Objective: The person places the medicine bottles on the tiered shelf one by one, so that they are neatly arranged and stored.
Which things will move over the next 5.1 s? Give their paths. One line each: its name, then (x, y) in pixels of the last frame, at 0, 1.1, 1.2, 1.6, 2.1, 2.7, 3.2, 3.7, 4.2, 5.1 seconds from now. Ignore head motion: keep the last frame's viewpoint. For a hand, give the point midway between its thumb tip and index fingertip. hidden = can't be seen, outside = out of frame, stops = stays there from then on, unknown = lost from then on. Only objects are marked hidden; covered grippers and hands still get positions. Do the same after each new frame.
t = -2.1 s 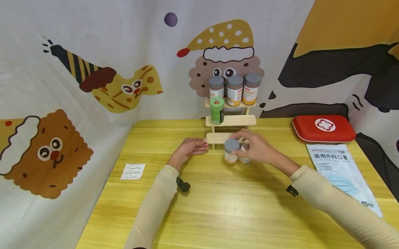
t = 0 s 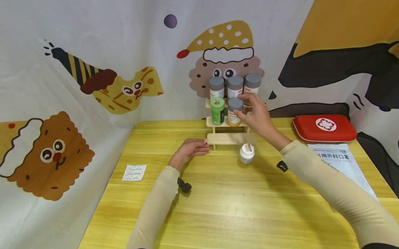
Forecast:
small bottle with white cap: (247, 155) (247, 155) (247, 155) (247, 155) (247, 155) (247, 155) (247, 156) (246, 156) (248, 145) (253, 117)
right hand: (239, 104) (243, 112) (244, 113) (246, 123) (243, 135) (243, 147) (245, 149) (245, 151) (248, 138) (254, 109)

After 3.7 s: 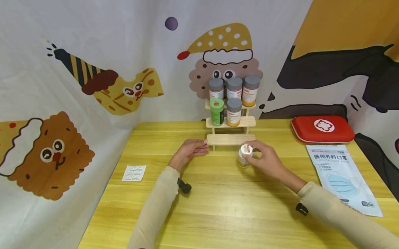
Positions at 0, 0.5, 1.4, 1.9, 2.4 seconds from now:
small bottle with white cap: (246, 156) (247, 145) (252, 117) (251, 112) (250, 111)
right hand: (245, 151) (247, 139) (253, 110) (251, 105) (253, 103)

